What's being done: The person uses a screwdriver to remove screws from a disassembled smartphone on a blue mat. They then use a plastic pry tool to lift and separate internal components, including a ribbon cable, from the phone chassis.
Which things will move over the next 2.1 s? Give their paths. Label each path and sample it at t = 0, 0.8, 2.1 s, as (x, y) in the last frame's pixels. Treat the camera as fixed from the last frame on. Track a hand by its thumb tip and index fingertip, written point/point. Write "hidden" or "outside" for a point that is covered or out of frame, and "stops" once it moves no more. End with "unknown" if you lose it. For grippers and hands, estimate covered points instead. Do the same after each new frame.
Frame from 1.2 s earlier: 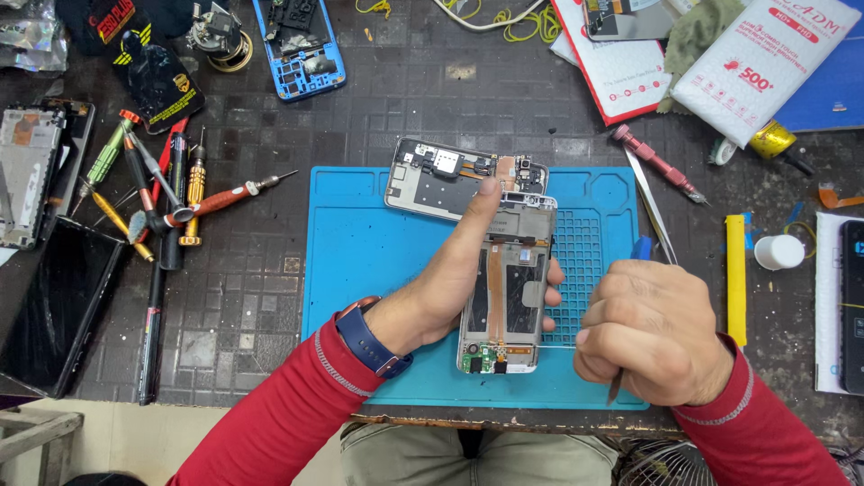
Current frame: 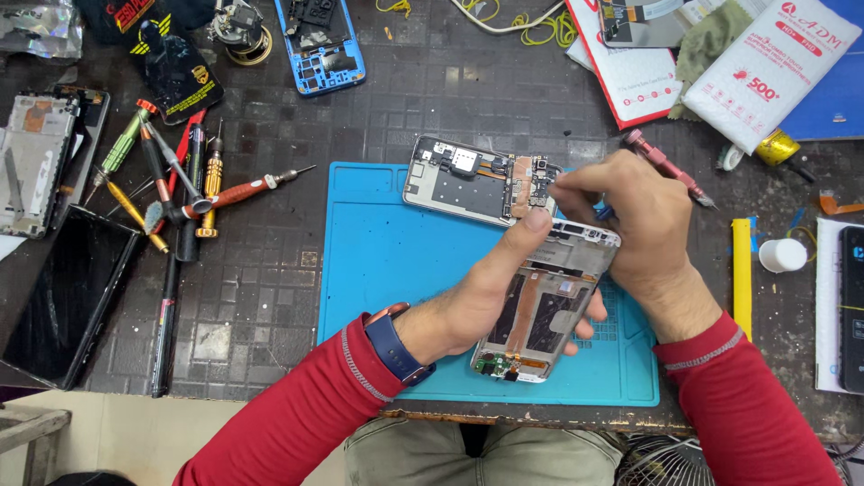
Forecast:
phone chassis with copper ribbon cable and green board: (543, 300) (537, 289) (474, 241)
blue-tipped pry tool: (605, 211) (604, 186) (623, 249)
left hand: (532, 210)/(602, 276) (513, 194)/(596, 254) (409, 155)/(518, 169)
right hand: (555, 194)/(568, 182) (572, 160)/(569, 152) (508, 331)/(511, 296)

